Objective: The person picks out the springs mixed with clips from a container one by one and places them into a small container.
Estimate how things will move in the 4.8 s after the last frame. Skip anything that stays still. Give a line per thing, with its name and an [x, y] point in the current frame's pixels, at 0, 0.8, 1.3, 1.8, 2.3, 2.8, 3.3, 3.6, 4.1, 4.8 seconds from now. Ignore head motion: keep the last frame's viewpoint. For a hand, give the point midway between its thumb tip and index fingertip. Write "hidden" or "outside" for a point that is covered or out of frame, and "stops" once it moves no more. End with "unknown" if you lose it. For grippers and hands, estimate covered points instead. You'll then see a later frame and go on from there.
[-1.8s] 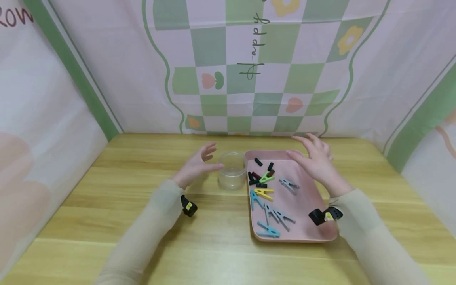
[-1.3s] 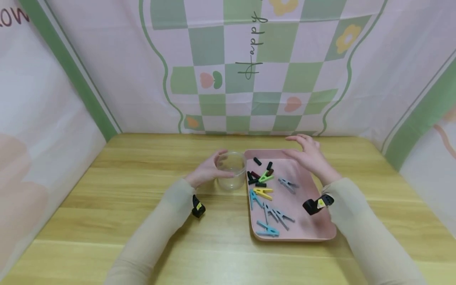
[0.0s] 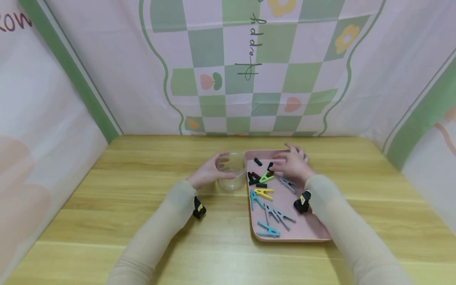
small black spring: [270, 166] [271, 165] [271, 165] [273, 164] [272, 161] [270, 157] [268, 148] [265, 144] [254, 144] hidden
right hand: [282, 164] [281, 166] [281, 166] [283, 167] [281, 163] [280, 159] [279, 151] [276, 147] [266, 146] [251, 152]

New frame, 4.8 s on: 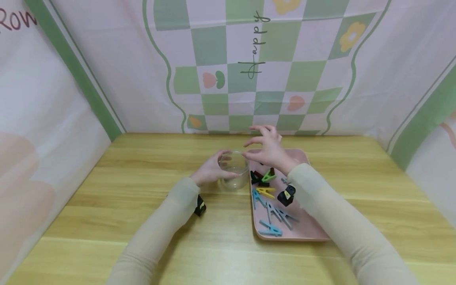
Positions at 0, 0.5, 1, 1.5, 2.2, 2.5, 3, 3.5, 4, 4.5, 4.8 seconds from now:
right hand: [254, 151] [256, 150] [259, 148] [267, 146] [281, 154] [283, 159] [283, 166] [283, 167] stops

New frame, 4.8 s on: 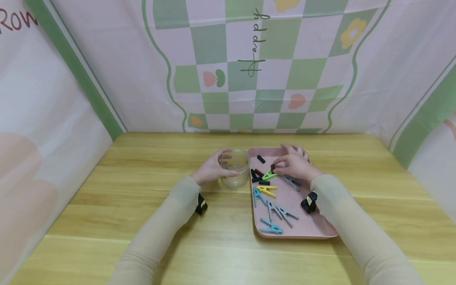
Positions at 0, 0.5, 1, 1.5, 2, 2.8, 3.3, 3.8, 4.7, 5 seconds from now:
small dark red spring: [273, 168] [274, 168] [275, 168] [276, 170] [274, 167] [273, 164] [274, 161] [273, 157] [266, 150] [259, 150]
right hand: [284, 168] [283, 168] [286, 170] [288, 170] [287, 168] [284, 167] [283, 165] [286, 158] [278, 152] [273, 152]

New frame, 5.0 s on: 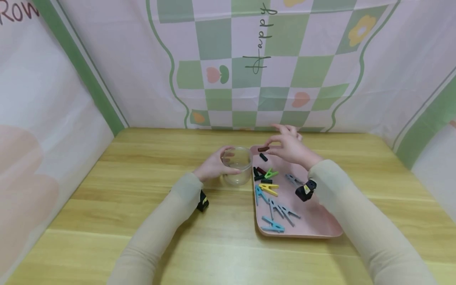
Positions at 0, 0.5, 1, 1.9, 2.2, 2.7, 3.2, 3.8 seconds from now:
small dark red spring: [263, 149] [253, 152] [249, 154] [245, 156] hidden hidden hidden hidden
right hand: [276, 151] [265, 152] [262, 155] [257, 156] [256, 153] [257, 152] [259, 151] [263, 150]

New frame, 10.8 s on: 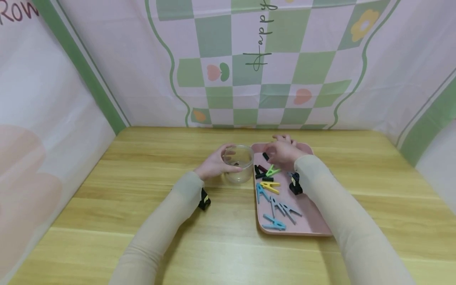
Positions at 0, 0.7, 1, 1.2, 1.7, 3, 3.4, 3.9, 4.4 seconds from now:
small black spring: [266, 156] [265, 157] [265, 157] [266, 157] [266, 157] [268, 153] [268, 151] [269, 149] [271, 146]
right hand: [276, 157] [276, 157] [276, 158] [276, 158] [276, 158] [280, 154] [279, 152] [280, 150] [281, 147]

